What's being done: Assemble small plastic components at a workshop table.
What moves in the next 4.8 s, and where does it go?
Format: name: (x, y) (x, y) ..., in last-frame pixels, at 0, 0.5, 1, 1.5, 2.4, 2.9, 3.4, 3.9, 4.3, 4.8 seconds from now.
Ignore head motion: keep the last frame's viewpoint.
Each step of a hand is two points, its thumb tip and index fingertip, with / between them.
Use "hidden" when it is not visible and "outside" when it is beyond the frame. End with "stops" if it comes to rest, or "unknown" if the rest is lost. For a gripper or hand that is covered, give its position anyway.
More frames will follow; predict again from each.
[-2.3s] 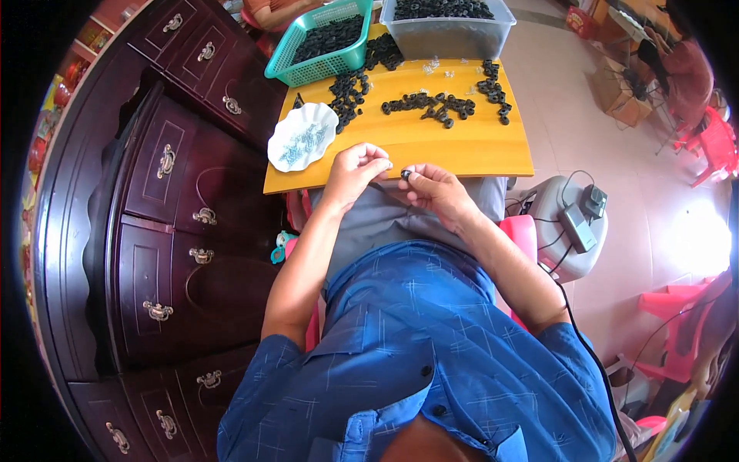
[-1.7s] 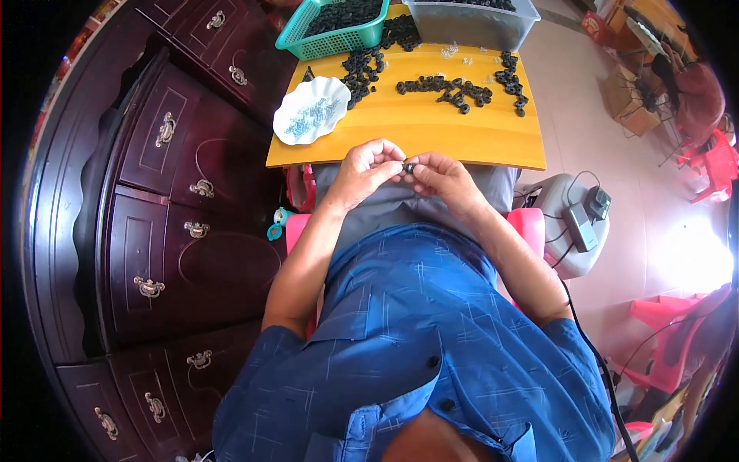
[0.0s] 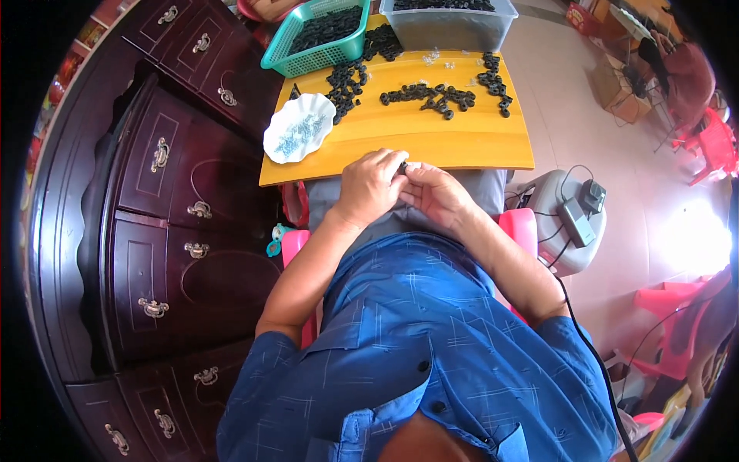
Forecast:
black plastic ring component: (403, 167) (378, 146) (358, 128) hidden hidden hidden hidden hidden hidden hidden
black plastic ring component: hidden hidden hidden hidden hidden (452, 133) (440, 129) (412, 146) (414, 141) (415, 136)
left hand: (404, 178)/(404, 157) (406, 174)/(409, 161) (358, 134)/(363, 124) (352, 60)/(354, 53) (379, 85)/(374, 87) (373, 74)/(369, 76) (389, 151)/(393, 153) (400, 144)/(403, 141) (406, 146)/(407, 141) (370, 118)/(356, 99)
right hand: (412, 167)/(407, 167) (412, 166)/(406, 166) (415, 166)/(408, 169) (416, 174)/(408, 179) (447, 132)/(446, 120) (453, 139)/(453, 130) (443, 134)/(442, 128) (419, 145)/(415, 143) (417, 146)/(410, 145) (423, 134)/(419, 136)

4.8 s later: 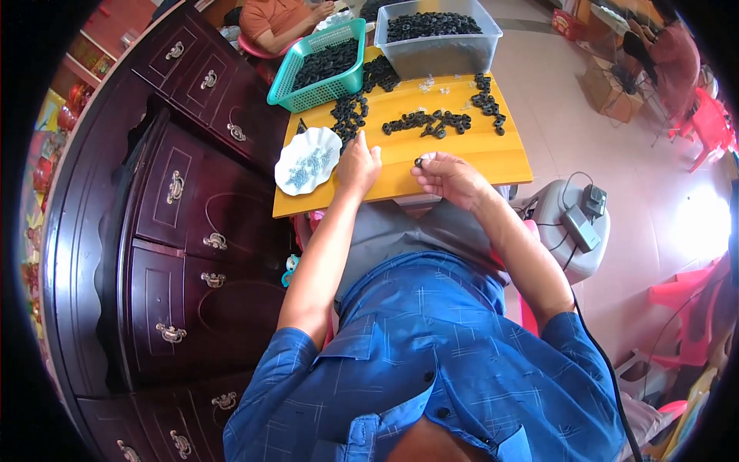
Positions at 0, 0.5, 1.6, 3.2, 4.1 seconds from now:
black plastic ring component: (418, 162) (418, 163) (419, 161) (414, 161) (406, 174)
left hand: (375, 148)/(360, 131) (380, 148)/(370, 138) (397, 184)/(395, 184) (412, 176)/(407, 153) (412, 186)/(408, 169)
right hand: (425, 160)/(422, 162) (424, 161)/(421, 163) (425, 160)/(423, 162) (416, 164)/(411, 167) (412, 170)/(406, 178)

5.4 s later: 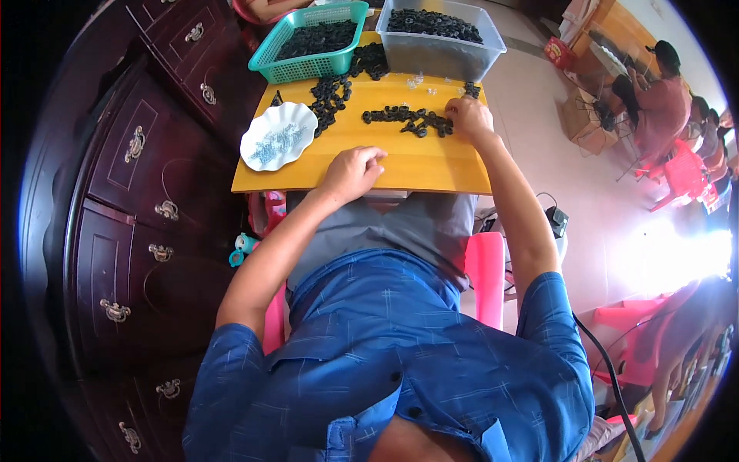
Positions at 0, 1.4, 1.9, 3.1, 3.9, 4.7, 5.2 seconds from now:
black plastic ring component: hidden (387, 168) (388, 183) (389, 187) (389, 189) (377, 178) (384, 183)
left hand: (379, 168)/(383, 154) (382, 168)/(387, 167) (382, 184)/(388, 183) (383, 184)/(389, 184) (383, 189)/(390, 185) (369, 179)/(375, 174) (377, 183)/(383, 179)
right hand: (450, 112)/(449, 109) (418, 156)/(415, 154) (397, 179)/(395, 177) (396, 187)/(397, 181) (402, 167)/(403, 166) (406, 138)/(407, 134) (402, 178)/(396, 174)

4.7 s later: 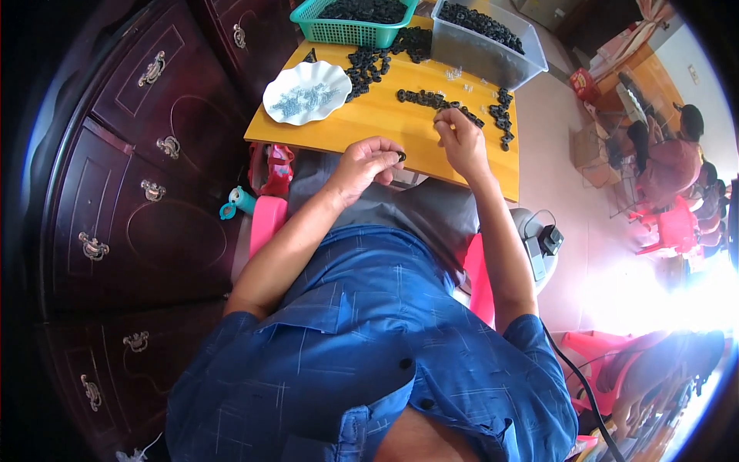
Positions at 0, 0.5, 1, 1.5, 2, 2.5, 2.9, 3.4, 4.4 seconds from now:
black plastic ring component: (402, 156) (409, 163) (409, 165) (410, 165) (411, 166) (410, 170) (409, 167) stops
left hand: (395, 155)/(401, 152) (402, 161)/(409, 158) (404, 164)/(410, 161) (404, 164)/(411, 161) (404, 165)/(411, 162) (405, 168)/(409, 166) (404, 164)/(407, 162) (412, 173)/(415, 152) (411, 170)/(417, 156)
right hand: (438, 125)/(439, 122) (427, 162)/(421, 157) (424, 164)/(420, 162) (424, 166)/(420, 162) (424, 166)/(420, 164) (418, 174)/(417, 173) (412, 172)/(413, 170) (418, 164)/(405, 166) (419, 160)/(408, 165)

